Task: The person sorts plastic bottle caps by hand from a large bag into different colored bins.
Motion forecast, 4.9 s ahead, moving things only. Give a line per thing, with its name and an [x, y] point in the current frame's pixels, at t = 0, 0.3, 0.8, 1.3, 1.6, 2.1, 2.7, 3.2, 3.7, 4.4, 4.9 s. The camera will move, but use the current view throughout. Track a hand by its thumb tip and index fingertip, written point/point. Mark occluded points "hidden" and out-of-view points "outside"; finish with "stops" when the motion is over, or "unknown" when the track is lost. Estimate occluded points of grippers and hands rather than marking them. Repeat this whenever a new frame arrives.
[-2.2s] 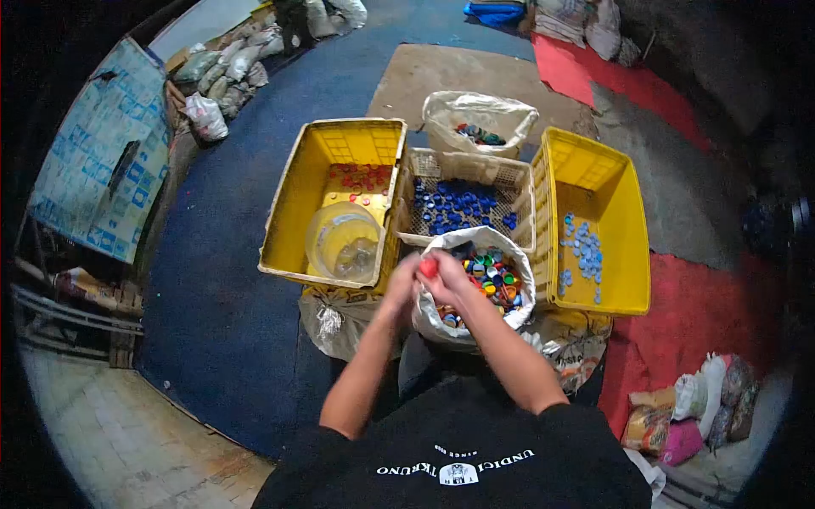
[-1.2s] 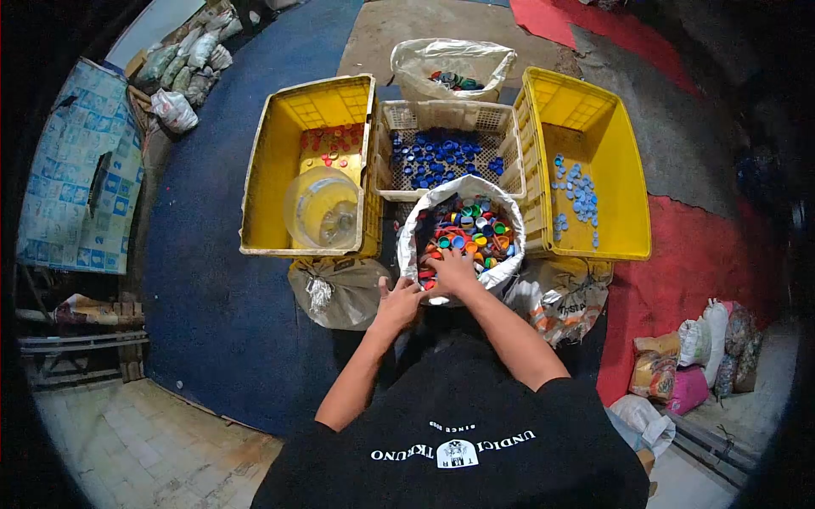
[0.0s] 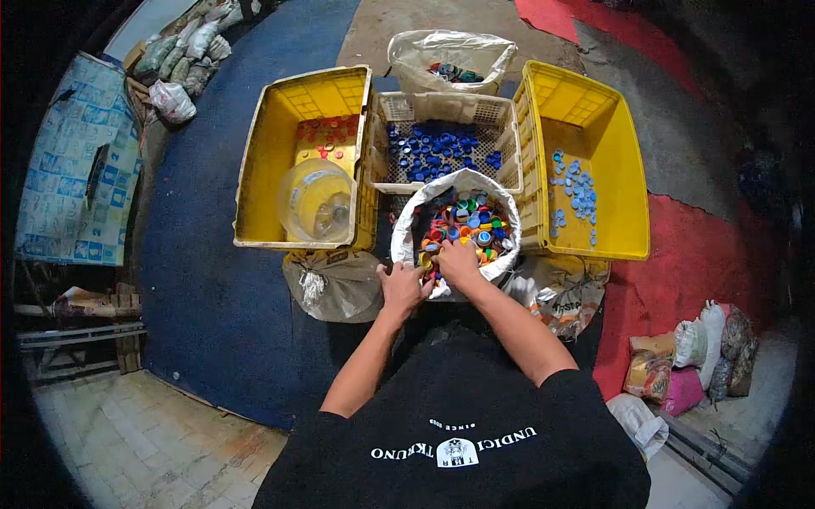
red bottle caps: hidden hidden hidden [431, 254] [448, 251] [434, 254] [404, 255] [411, 253] [415, 262] [433, 258] [426, 260]
left hand: [429, 280]/[425, 274] [429, 284]/[422, 274] [434, 280]/[425, 272] [434, 260]/[426, 256] [444, 251]/[440, 252] [437, 260]/[436, 243] [402, 260]/[398, 246] [409, 260]/[405, 246] [413, 268]/[410, 256] [434, 264]/[430, 250] [425, 266]/[421, 253]
right hand: [441, 261]/[442, 261] [440, 262]/[440, 261] [437, 261]/[441, 257] [469, 243]/[472, 239] [464, 255]/[465, 253] [444, 253]/[450, 252] [430, 279]/[433, 273] [435, 280]/[441, 275] [432, 272]/[439, 265] [478, 254]/[474, 240] [451, 236]/[459, 225]

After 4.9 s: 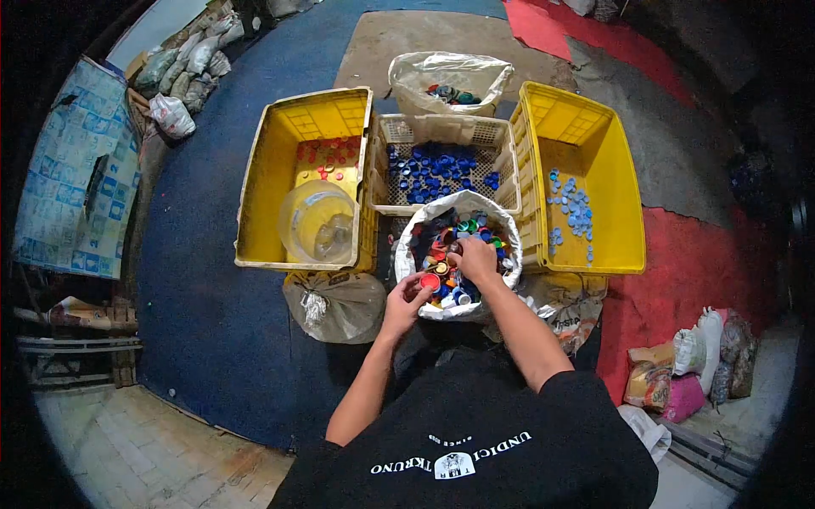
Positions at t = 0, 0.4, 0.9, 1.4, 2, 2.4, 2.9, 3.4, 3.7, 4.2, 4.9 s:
red bottle caps: [429, 281] [446, 282] [465, 273] [448, 276] [449, 284] [337, 148] [330, 171] stops
left hand: [430, 287]/[426, 274] [441, 279]/[445, 269] [470, 272]/[474, 271] [436, 259]/[454, 262] [454, 294]/[444, 266] [342, 157]/[321, 149] [415, 273]/[408, 260] [426, 297]/[415, 290] [426, 300]/[416, 295] [425, 301]/[419, 291] [416, 259]/[413, 259]
right hand: [453, 257]/[461, 246] [468, 265]/[477, 250] [471, 284]/[487, 264] [465, 277]/[482, 262] [457, 269]/[445, 271] [357, 127]/[336, 145] [480, 248]/[472, 247] [420, 265]/[420, 251] [423, 258]/[425, 256] [423, 265]/[423, 259] [489, 272]/[483, 266]

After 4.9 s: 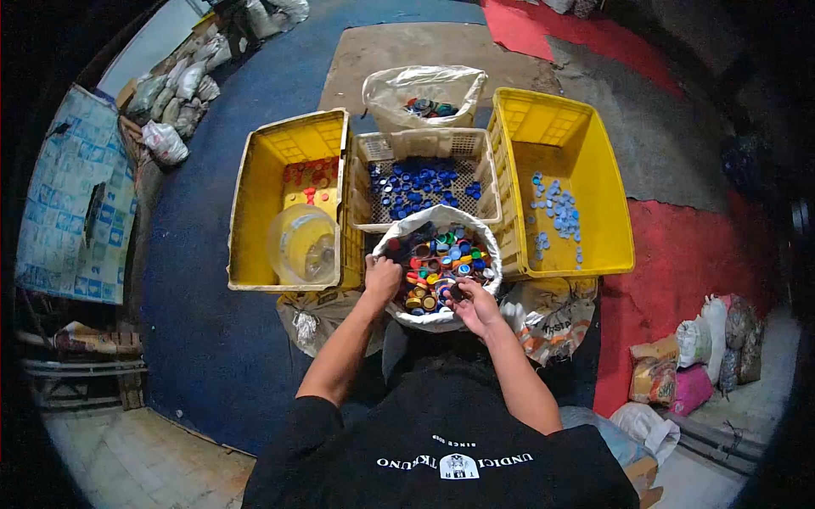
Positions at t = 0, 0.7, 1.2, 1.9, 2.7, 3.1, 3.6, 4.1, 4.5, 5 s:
dark blue bottle caps: [457, 291] [377, 296] [408, 292] [448, 288] hidden hidden hidden hidden hidden hidden
light blue bottle caps: hidden hidden hidden hidden hidden hidden hidden [478, 280] [459, 262] [438, 244]
left hand: [396, 276]/[393, 276] [386, 300]/[373, 287] [399, 269]/[397, 267] [416, 263]/[408, 259] [380, 203]/[393, 208] [408, 286]/[404, 276] [436, 277]/[433, 269] [443, 258]/[439, 256] [433, 266]/[431, 261] [403, 285]/[400, 280]
right hand: [463, 284]/[458, 279] [408, 287]/[406, 281] [412, 289]/[413, 279] [458, 281]/[452, 277] [461, 208]/[460, 201] [450, 251]/[449, 245] [461, 259]/[458, 252] [489, 273]/[487, 266] [464, 263]/[461, 264] [436, 247]/[449, 246]

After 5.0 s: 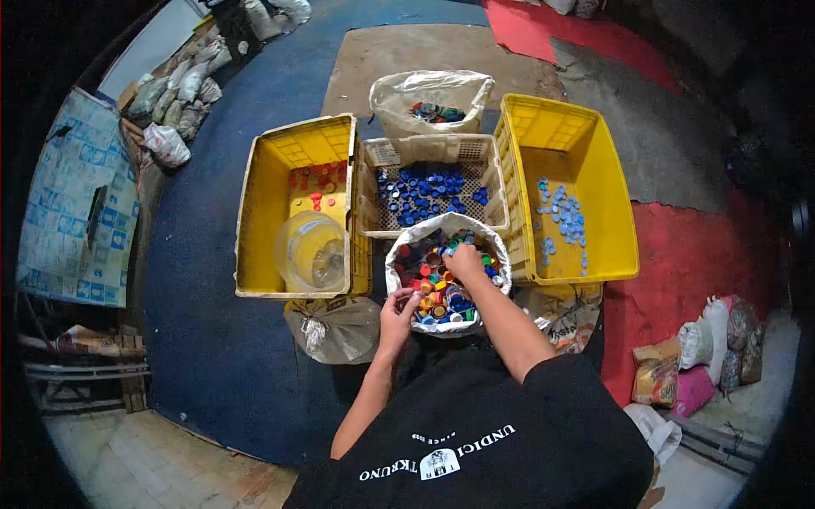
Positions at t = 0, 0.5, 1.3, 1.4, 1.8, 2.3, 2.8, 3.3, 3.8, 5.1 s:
light blue bottle caps: [448, 252] [453, 252] [463, 253] [464, 253] [474, 282] [474, 287] [469, 285] [469, 285] [489, 284] hidden
left hand: [416, 295]/[412, 290] [430, 289]/[428, 284] [425, 293]/[429, 286] [420, 291]/[432, 286] [462, 285]/[463, 284] [465, 292]/[465, 290] [455, 286]/[460, 285] [451, 278]/[453, 285] [443, 265]/[456, 270] [430, 303]/[435, 294]
right hand: [446, 255]/[459, 254] [459, 257]/[463, 247] [457, 249]/[462, 242] [459, 257]/[466, 247] [465, 290]/[470, 275] [469, 299]/[471, 280] [458, 297]/[462, 279] [457, 294]/[464, 275] [494, 267]/[483, 259] [480, 276]/[479, 272]

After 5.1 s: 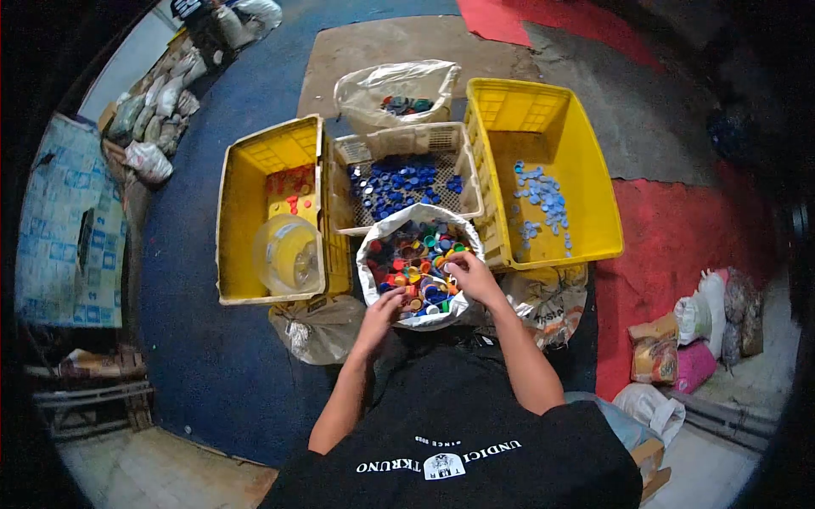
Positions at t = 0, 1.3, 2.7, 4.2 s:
dark blue bottle caps: hidden [412, 267] [389, 305] hidden
left hand: [399, 296]/[405, 288] [409, 273]/[409, 263] [377, 286]/[392, 283] [370, 196]/[381, 206]
right hand: [449, 265]/[450, 261] [417, 278]/[413, 257] [432, 295]/[426, 286] [429, 207]/[430, 198]

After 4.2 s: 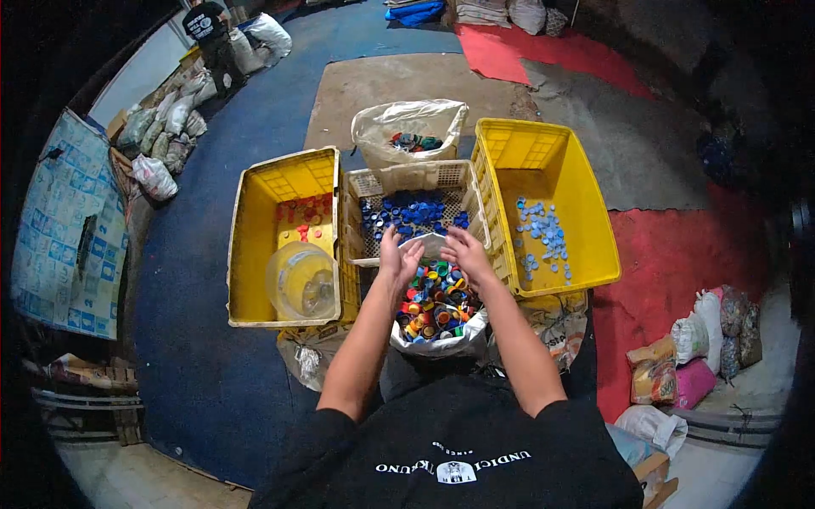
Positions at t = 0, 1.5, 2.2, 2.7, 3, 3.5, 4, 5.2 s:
light blue bottle caps: hidden hidden [415, 310] [395, 315] [368, 323] [462, 293] [444, 318] hidden
left hand: [392, 226]/[399, 237] [420, 278]/[420, 274] [415, 317]/[409, 308] [394, 316]/[398, 316] [375, 317]/[380, 322] [406, 304]/[417, 290] [431, 300]/[443, 302] [403, 307]/[410, 306]
right hand: [448, 238]/[447, 229] [432, 322]/[431, 313] [408, 296]/[403, 299] [415, 263]/[417, 260] [419, 269]/[419, 264] [465, 280]/[449, 278] [446, 308]/[442, 304] [433, 281]/[431, 274]

